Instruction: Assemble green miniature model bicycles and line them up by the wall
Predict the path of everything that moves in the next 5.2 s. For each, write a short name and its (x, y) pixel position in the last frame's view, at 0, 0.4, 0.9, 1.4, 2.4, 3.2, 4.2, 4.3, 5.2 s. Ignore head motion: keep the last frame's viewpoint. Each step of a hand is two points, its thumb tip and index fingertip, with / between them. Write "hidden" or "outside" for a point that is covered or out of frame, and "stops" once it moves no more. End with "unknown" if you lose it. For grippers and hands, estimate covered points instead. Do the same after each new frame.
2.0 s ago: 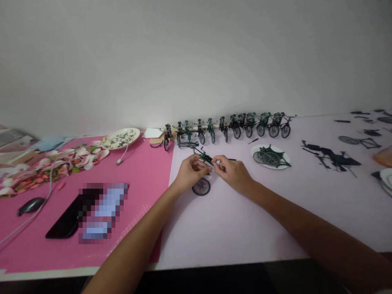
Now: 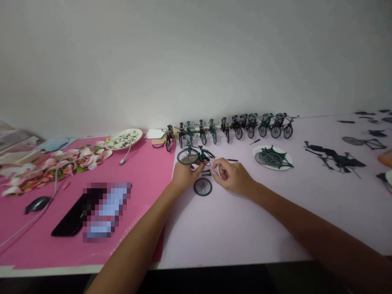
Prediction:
miniature black spoked wheel: (203, 187) (202, 187) (204, 181) (205, 171) (211, 159) (212, 162) (217, 164) stops
left hand: (207, 163)/(202, 165) (203, 160)/(198, 163) (203, 160)/(198, 162) (201, 161)/(197, 161) (206, 164)/(199, 169) (209, 166)/(202, 171) (210, 166)/(203, 171) (209, 166)/(203, 171) (211, 168)/(204, 176)
right hand: (213, 172)/(213, 171) (204, 198)/(199, 185) (208, 183)/(201, 179) (215, 178)/(205, 171) (218, 163)/(218, 163) (214, 168)/(215, 163) (219, 167)/(216, 165) (218, 168)/(216, 166) (216, 165)/(221, 165)

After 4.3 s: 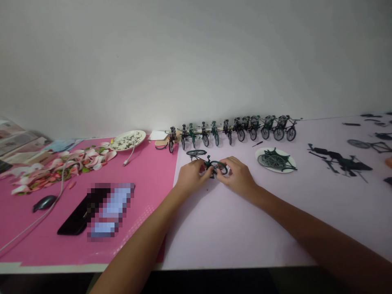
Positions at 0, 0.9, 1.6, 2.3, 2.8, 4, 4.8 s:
green miniature bicycle frame with front wheel: (205, 161) (205, 158) (208, 155) (214, 148) (213, 149) (212, 150) (219, 155)
miniature black spoked wheel: (219, 167) (220, 165) (220, 164) (226, 157) (222, 159) (210, 163) (210, 163)
left hand: (212, 168)/(205, 173) (213, 170)/(206, 177) (211, 172)/(208, 179) (210, 167)/(202, 180) (219, 171)/(217, 162) (216, 166)/(214, 163) (219, 168)/(215, 168)
right hand: (220, 169)/(218, 168) (218, 167)/(223, 166) (218, 165)/(224, 166) (225, 156)/(227, 159) (223, 157)/(220, 158) (216, 165)/(217, 167) (216, 166)/(216, 167)

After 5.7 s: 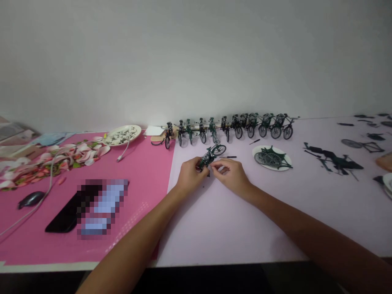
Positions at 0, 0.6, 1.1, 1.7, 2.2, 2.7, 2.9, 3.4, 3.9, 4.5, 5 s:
left hand: (204, 168)/(207, 167) (207, 169)/(210, 163) (209, 170)/(210, 165) (210, 171)/(211, 167) (214, 170)/(212, 168) (216, 167)/(212, 169) (205, 155)/(206, 167) (205, 156)/(203, 170) (207, 158)/(205, 170) stops

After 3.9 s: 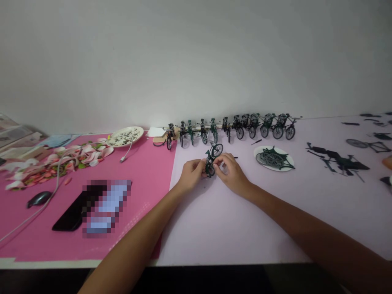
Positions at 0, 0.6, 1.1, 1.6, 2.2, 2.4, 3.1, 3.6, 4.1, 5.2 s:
green miniature bicycle frame with front wheel: (212, 157) (212, 157) (212, 156) (209, 156) (208, 155) (209, 155) (209, 156) (206, 156) (203, 153) (200, 148)
left hand: (208, 159)/(207, 171) (209, 159)/(208, 172) (210, 161)/(210, 173) (208, 158)/(208, 170) (211, 165)/(210, 162) (212, 170)/(211, 161) (214, 170)/(210, 166) (213, 168)/(209, 166) (208, 167)/(208, 165) (209, 157)/(208, 165)

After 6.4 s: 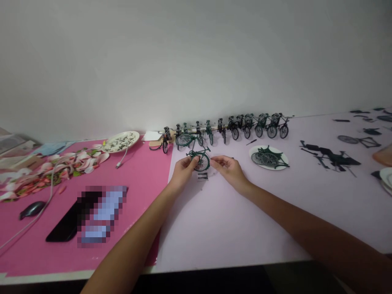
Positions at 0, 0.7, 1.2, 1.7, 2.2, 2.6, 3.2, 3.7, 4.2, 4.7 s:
green miniature bicycle frame with front wheel: (194, 149) (185, 146) (185, 146) (187, 146) (191, 149) (194, 150) (196, 151) (200, 153) (197, 151) (191, 150)
miniature black spoked wheel: (202, 163) (194, 157) (194, 157) (196, 157) (202, 159) (204, 160) (206, 162) (207, 163) (206, 163) (201, 160)
left hand: (200, 156)/(199, 163) (194, 153)/(187, 164) (195, 154)/(188, 165) (196, 155)/(192, 163) (202, 159)/(198, 163) (203, 160)/(200, 164) (205, 163)/(202, 163) (208, 165)/(206, 164) (208, 165)/(205, 165) (202, 158)/(189, 168)
right hand: (210, 162)/(211, 161) (208, 179)/(209, 182) (210, 178)/(209, 185) (209, 172)/(206, 176) (211, 164)/(210, 167) (211, 164)/(211, 168) (209, 164)/(210, 169) (209, 165)/(210, 169) (208, 163)/(213, 171) (222, 152)/(223, 157)

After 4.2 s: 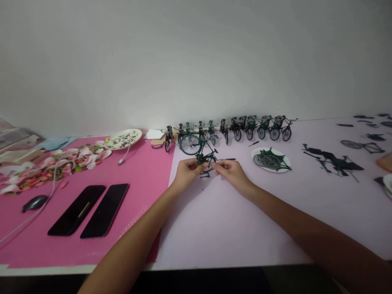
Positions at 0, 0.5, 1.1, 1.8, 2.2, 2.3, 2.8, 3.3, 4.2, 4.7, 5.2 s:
green miniature bicycle frame with front wheel: (200, 151) (193, 149) (192, 149) (193, 149) (194, 149) (194, 149) (200, 152) (202, 153) stops
left hand: (210, 165)/(207, 165) (204, 158)/(191, 168) (202, 157)/(193, 164) (204, 158)/(195, 164) (205, 158)/(196, 165) (205, 159)/(198, 165) (212, 165)/(207, 170) (211, 166)/(208, 170) (215, 168)/(200, 175) stops
right hand: (211, 163)/(215, 171) (225, 153)/(225, 158) (231, 167)/(232, 172) (232, 166)/(233, 172) (229, 166)/(229, 170) (228, 165)/(229, 170) (212, 167)/(212, 168) (212, 167)/(212, 170) (215, 169)/(214, 171) (216, 169)/(215, 172) (217, 170)/(216, 173)

